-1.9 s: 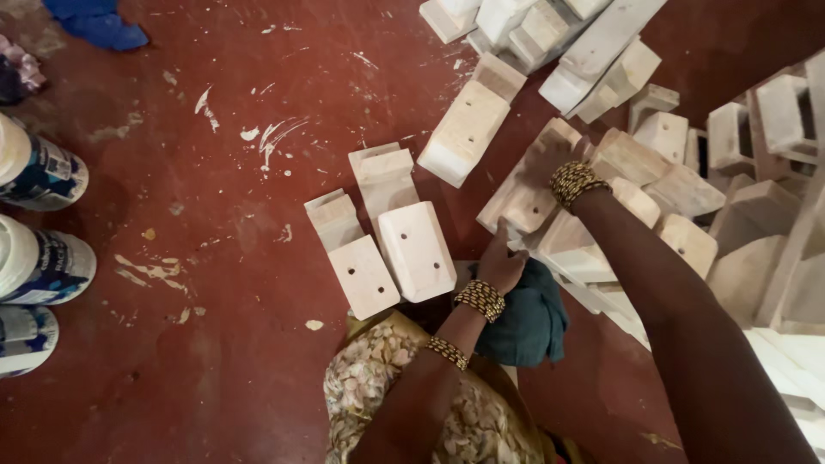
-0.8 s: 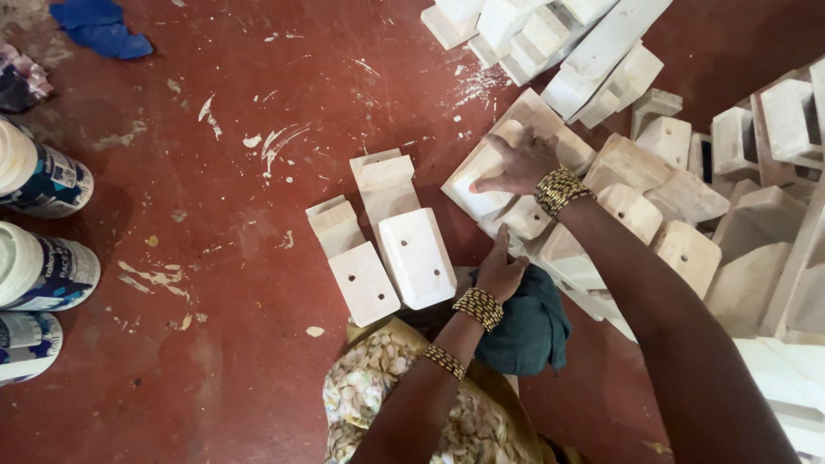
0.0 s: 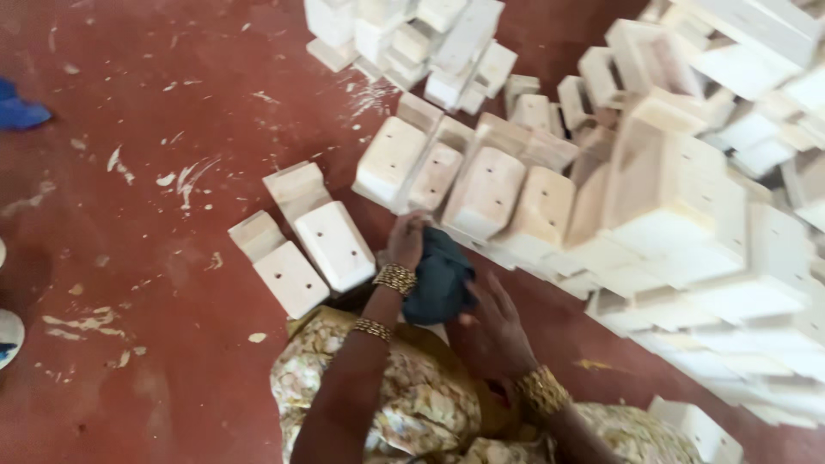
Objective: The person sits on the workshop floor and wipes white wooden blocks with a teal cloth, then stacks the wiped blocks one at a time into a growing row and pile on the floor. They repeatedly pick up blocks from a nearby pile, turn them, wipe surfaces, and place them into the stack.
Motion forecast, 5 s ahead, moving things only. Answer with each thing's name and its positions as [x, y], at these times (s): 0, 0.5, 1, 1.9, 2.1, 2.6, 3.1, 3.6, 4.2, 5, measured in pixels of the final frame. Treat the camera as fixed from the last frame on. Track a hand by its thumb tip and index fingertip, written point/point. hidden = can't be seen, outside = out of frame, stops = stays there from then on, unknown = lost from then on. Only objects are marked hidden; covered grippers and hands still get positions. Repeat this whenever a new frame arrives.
teal cloth: [440, 277] [491, 335] [546, 343] [539, 347] [542, 346] [538, 346] [528, 345] [524, 342] [524, 341] [499, 366]
small white wooden block: hidden [412, 308] [412, 304] [514, 339] stops
wide white wooden block: [327, 235] [327, 235] [327, 235] [327, 235] [322, 225] [358, 221] [543, 170] [555, 185] [566, 172] [576, 182]
left hand: [424, 211]/[425, 205] [511, 313]/[514, 304] [444, 292]/[376, 276] [388, 230]/[296, 232] [375, 227]/[281, 224] [358, 218]/[275, 219] [542, 185]/[478, 114] [486, 171]/[479, 154] [501, 160]/[502, 150] [479, 332]/[494, 323]
right hand: [467, 322]/[468, 291] [517, 355]/[515, 323] [568, 331]/[574, 316] [542, 343]/[550, 326] [541, 344]/[547, 328] [533, 347]/[541, 329] [524, 345]/[530, 326] [511, 348]/[517, 330] [505, 344]/[511, 328] [513, 373]/[500, 343]

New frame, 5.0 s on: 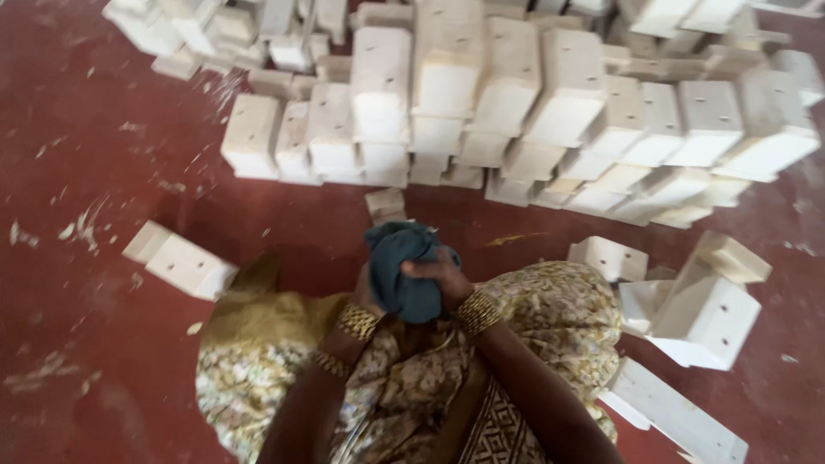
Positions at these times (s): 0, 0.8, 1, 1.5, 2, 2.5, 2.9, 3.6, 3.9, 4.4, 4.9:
teal cloth: [409, 269] [383, 241] [393, 255] [423, 258] [417, 258] [363, 251] [318, 239] [373, 265] [382, 264] [393, 263] [384, 261]
large white wooden block: [706, 307] [706, 307] [706, 307] [706, 307] [699, 300] [448, 265] [515, 245] [652, 274] [673, 89] [637, 72] [644, 79]
left hand: [389, 250]/[406, 239] [382, 229]/[385, 216] [390, 239]/[388, 222] [412, 227]/[424, 226] [402, 226]/[420, 230] [332, 224]/[348, 217] [286, 214]/[309, 213] [363, 236]/[371, 240] [371, 237]/[379, 239] [382, 236]/[389, 236] [373, 235]/[382, 233]
right hand: [403, 265]/[393, 247] [396, 226]/[381, 220] [425, 235]/[408, 228] [678, 305]/[769, 297] [735, 326]/[712, 296] [471, 279]/[487, 234] [534, 262]/[552, 234] [677, 294]/[688, 273] [666, 104]/[712, 66] [625, 53]/[668, 30] [644, 204]/[669, 168]

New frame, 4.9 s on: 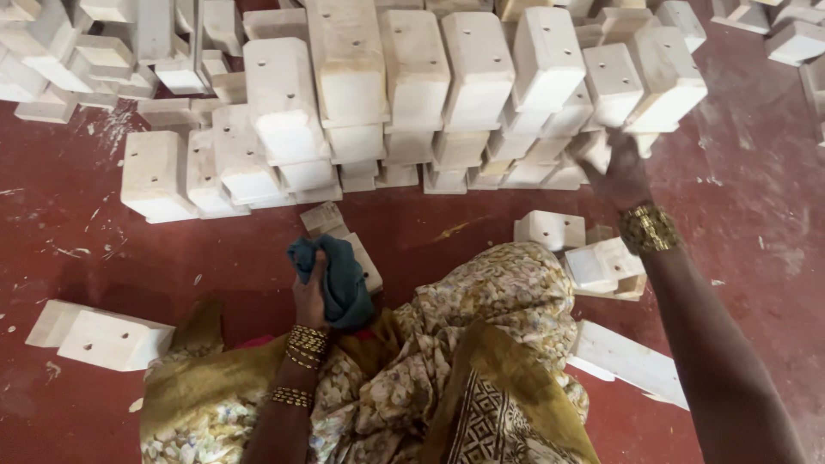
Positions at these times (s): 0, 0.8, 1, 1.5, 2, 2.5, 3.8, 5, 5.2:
teal cloth: [335, 280] [320, 282] [328, 283] [378, 284] [366, 296] [381, 294] [377, 292] stops
white wooden block: [606, 262] [613, 262] [610, 233] [411, 285] [381, 286] [597, 162] [598, 49] stops
white wooden block: [552, 231] [552, 231] [552, 231] [552, 231] [552, 231] [552, 231] [552, 231] [580, 216] [591, 219]
left hand: [318, 256]/[328, 251] [299, 258]/[308, 257] [312, 263]/[319, 254] [335, 264]/[375, 261] [372, 277]/[387, 274] [368, 271]/[370, 258] [362, 266]/[364, 256] [375, 290]/[364, 263] [367, 289]/[361, 264]
right hand: [573, 171]/[588, 133] [600, 288]/[610, 232] [595, 247]/[617, 215] [446, 319]/[418, 261] [395, 332]/[410, 257] [592, 200]/[643, 169] [612, 118]/[628, 101] [539, 241]/[594, 217] [574, 225]/[608, 216]

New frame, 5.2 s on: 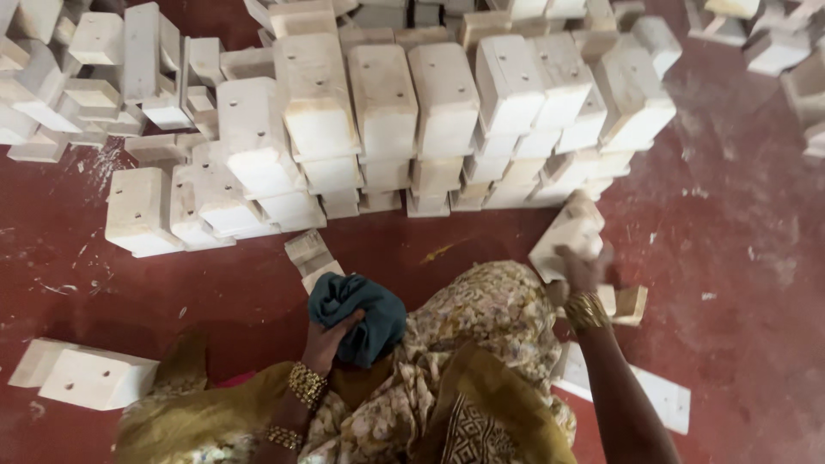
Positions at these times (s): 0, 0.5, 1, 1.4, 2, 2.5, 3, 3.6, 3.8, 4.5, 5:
teal cloth: [360, 316] [365, 312] [369, 314] [358, 314] [363, 303] [344, 348] [375, 333] [367, 327] [363, 328] [364, 324] [344, 301]
white wooden block: [569, 240] [673, 82] [594, 50] [599, 68] stops
cream wooden block: [614, 304] [614, 304] [614, 304] [595, 301] [548, 279] [348, 331] [379, 301] [716, 101] [682, 51] [658, 62] [658, 62]
left hand: [352, 315]/[347, 289] [361, 308]/[355, 285] [364, 312]/[354, 284] [355, 311]/[345, 287] [334, 288]/[355, 278] [329, 305]/[364, 298] [367, 304]/[376, 286] [350, 299]/[362, 280] [335, 317]/[347, 282] [333, 311]/[343, 282] [278, 310]/[316, 292]
right hand: [559, 243]/[594, 232] [652, 136]/[710, 91] [610, 105]/[642, 46] [587, 302]/[586, 260] [538, 291]/[534, 268] [391, 362]/[367, 357] [409, 341]/[416, 288] [684, 165]/[754, 137] [675, 89]/[727, 46] [575, 176]/[581, 156] [352, 302]/[320, 340]

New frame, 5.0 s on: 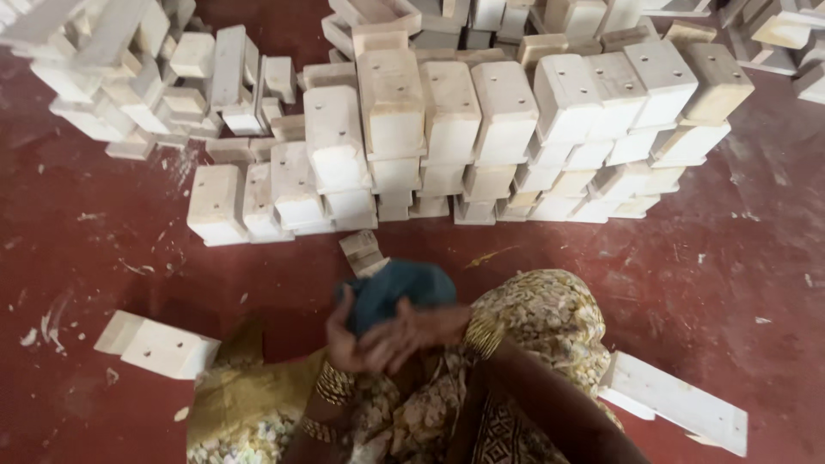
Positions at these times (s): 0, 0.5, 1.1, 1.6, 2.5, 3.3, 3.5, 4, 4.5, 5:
teal cloth: [397, 294] [368, 346] [334, 316] [348, 309] [337, 304] [276, 299] [266, 302] [216, 331] [229, 320] [228, 320]
long white wooden block: [673, 402] [673, 402] [673, 402] [648, 348] [612, 352] [646, 282] [507, 290] [237, 189] [269, 178] [281, 162]
left hand: [337, 298]/[371, 284] [341, 320]/[378, 306] [326, 295]/[359, 278] [339, 290]/[368, 274] [328, 284]/[354, 265] [264, 290]/[284, 259] [251, 298]/[268, 264] [195, 327]/[196, 291] [215, 324]/[216, 289] [213, 324]/[215, 289]
right hand: [406, 294]/[372, 330] [388, 290]/[382, 268] [613, 354]/[619, 310] [657, 353]/[625, 333] [607, 357]/[605, 360] [666, 264]/[677, 249] [547, 294]/[565, 243] [272, 178]/[255, 134] [276, 171]/[261, 141] [288, 174]/[264, 138]

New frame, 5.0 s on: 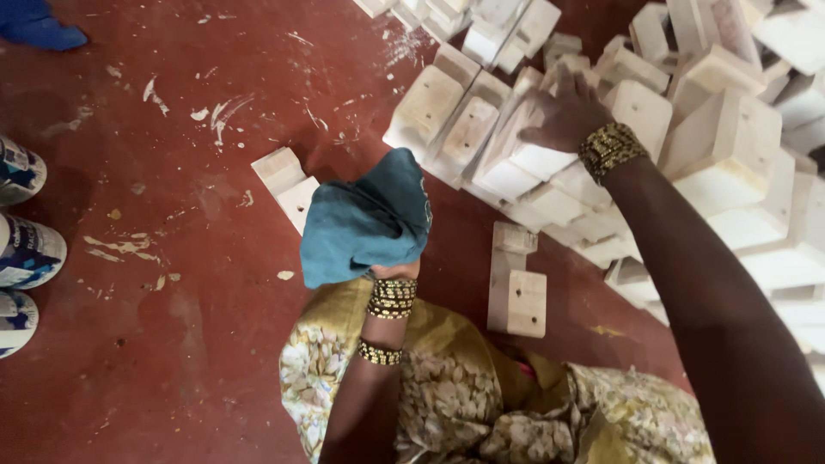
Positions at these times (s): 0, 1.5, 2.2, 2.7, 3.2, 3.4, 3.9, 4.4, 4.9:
teal cloth: [366, 222] [312, 233] [500, 265] [342, 250] [321, 244] [320, 234] [314, 231] [404, 191] [524, 295]
small white wooden block: [518, 289] [461, 131] [480, 117] stops
white wooden block: [289, 189] [289, 189] [289, 189] [291, 186] [350, 127] [430, 79] [445, 92] stops
left hand: [353, 217]/[371, 186] [306, 228]/[316, 195] [477, 235]/[502, 227] [334, 260]/[353, 234] [318, 224]/[332, 196] [324, 218]/[338, 191] [322, 222]/[338, 195] [366, 193]/[389, 171] [468, 203]/[464, 194]
right hand: [514, 134]/[519, 84] [467, 162]/[458, 95] [426, 177]/[426, 124] [318, 268]/[295, 225] [354, 173]/[366, 122] [409, 96]/[437, 51] [414, 112]/[424, 76] [446, 140]/[448, 106] [531, 300]/[522, 268]

